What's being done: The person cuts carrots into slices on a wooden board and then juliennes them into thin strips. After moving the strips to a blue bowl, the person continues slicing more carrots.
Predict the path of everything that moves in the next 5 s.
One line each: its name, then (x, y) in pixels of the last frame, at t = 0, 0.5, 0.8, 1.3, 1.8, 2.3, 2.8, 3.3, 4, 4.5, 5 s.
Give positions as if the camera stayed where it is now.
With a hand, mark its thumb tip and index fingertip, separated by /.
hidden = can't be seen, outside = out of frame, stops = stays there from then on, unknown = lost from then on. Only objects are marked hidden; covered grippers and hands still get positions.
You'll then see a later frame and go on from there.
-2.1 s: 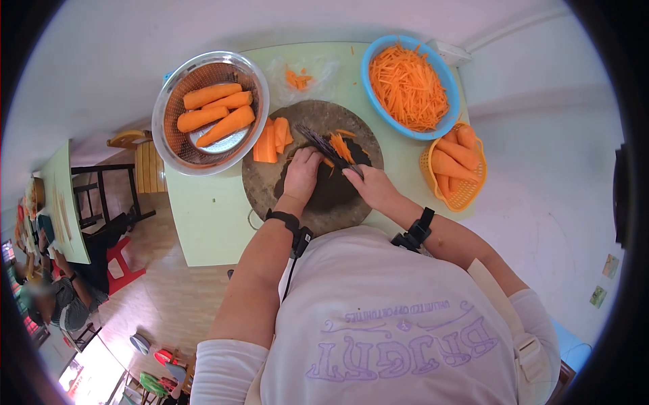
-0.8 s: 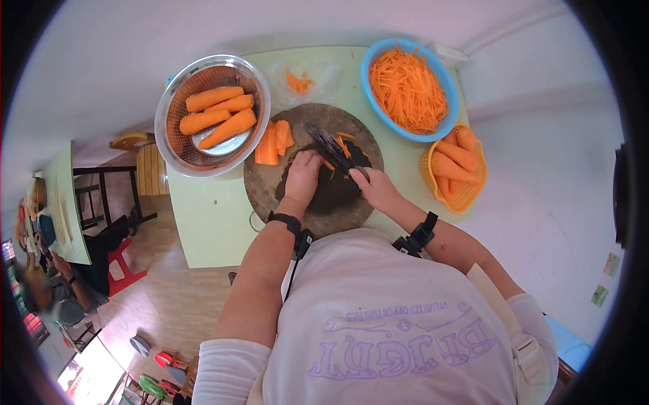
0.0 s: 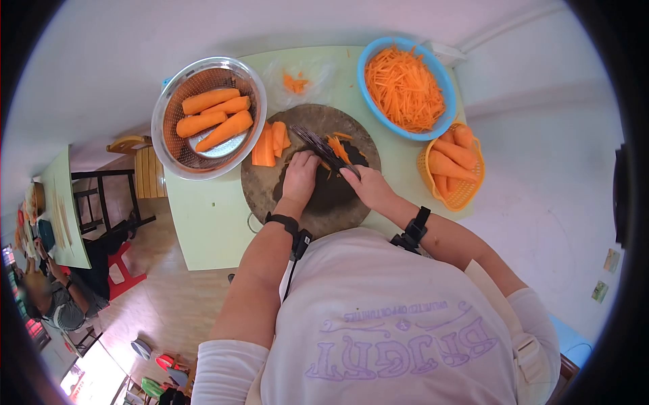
dark patterned cleaver: (320, 149) (324, 151) (322, 152) (323, 149) (323, 150) (321, 149) (321, 152) (324, 151) (318, 150) (353, 135) (382, 131)
carrot slices cut into strips: (337, 149) (337, 149) (337, 150) (338, 148) (337, 149) (338, 148) (338, 150) (337, 150) (337, 150) (341, 155) (342, 162)
left hand: (316, 164)/(318, 160) (316, 164)/(317, 161) (317, 164)/(317, 160) (316, 164)/(317, 160) (316, 163)/(317, 160) (317, 163)/(317, 160) (313, 159)/(313, 156) (315, 161)/(314, 157) (316, 161)/(316, 157) (322, 154)/(334, 141) (331, 157)/(336, 149)
right hand: (341, 171)/(352, 178) (346, 174)/(352, 178) (344, 175)/(351, 179) (344, 170)/(354, 180) (346, 174)/(351, 183) (343, 171)/(351, 179) (345, 175)/(352, 181) (345, 174)/(353, 177) (342, 173)/(353, 177) (372, 165)/(370, 179) (398, 166)/(390, 180)

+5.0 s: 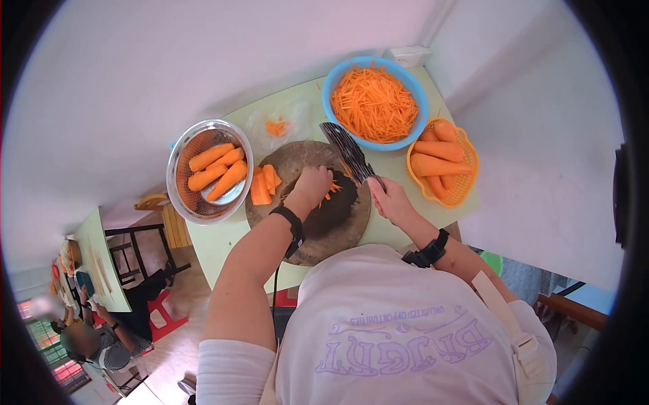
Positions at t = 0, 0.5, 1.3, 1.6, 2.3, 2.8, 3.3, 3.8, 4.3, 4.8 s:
dark patterned cleaver: (348, 152) (354, 154) (367, 150) (378, 118) (375, 137) (364, 150) (371, 159) (348, 178) (332, 192) (322, 202)
carrot slices cut into strips: (331, 187) (315, 180) (378, 135) (385, 111) hidden hidden hidden hidden hidden hidden
left hand: (319, 185)/(323, 177) (310, 187)/(307, 183) (362, 129)/(362, 116) (387, 140)/(390, 125) (319, 183)/(315, 168) (317, 203)/(315, 198) (351, 134)/(343, 121) (274, 200)/(257, 188) (265, 204)/(254, 193) (260, 201)/(255, 192)
right hand: (369, 180)/(369, 194) (375, 178)/(374, 191) (387, 175)/(399, 168) (399, 156)/(411, 142) (401, 166)/(408, 158) (390, 180)/(400, 173) (392, 187)/(401, 185) (378, 202)/(387, 196) (363, 216)/(373, 208) (352, 227)/(364, 218)

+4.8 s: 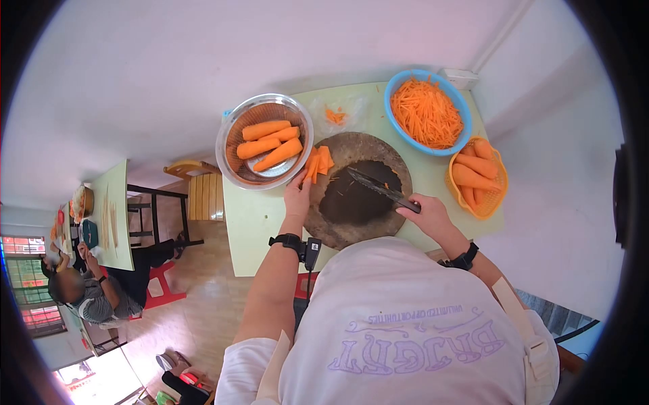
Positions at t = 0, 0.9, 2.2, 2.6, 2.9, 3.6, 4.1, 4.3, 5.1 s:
dark patterned cleaver: (375, 185) (378, 187) (391, 179) (391, 176) (392, 176) (399, 187) (356, 128) (328, 157) (209, 238)
small stack of carrot slabs: (310, 168) (313, 169) (322, 167) (318, 178) (355, 194) (353, 196) (353, 196) (353, 196) hidden
dark grey seat cushion: (300, 309) (300, 309) (300, 309) (300, 309) (300, 309) (300, 309) (293, 357) (285, 376) hidden
left hand: (310, 179)/(305, 170) (316, 180)/(305, 170) (317, 179)/(312, 174) (317, 185)/(310, 170) (353, 195)/(348, 184) (274, 290)/(272, 285) (320, 342)/(319, 341) (295, 342)/(293, 340) (228, 340)/(228, 338)
right hand: (399, 212)/(409, 208) (403, 213)/(412, 208) (407, 200)/(418, 204) (413, 192)/(420, 199) (413, 191)/(420, 200) (396, 195)/(404, 189) (366, 164)/(369, 157) (342, 196)/(346, 188) (213, 256)/(219, 244)

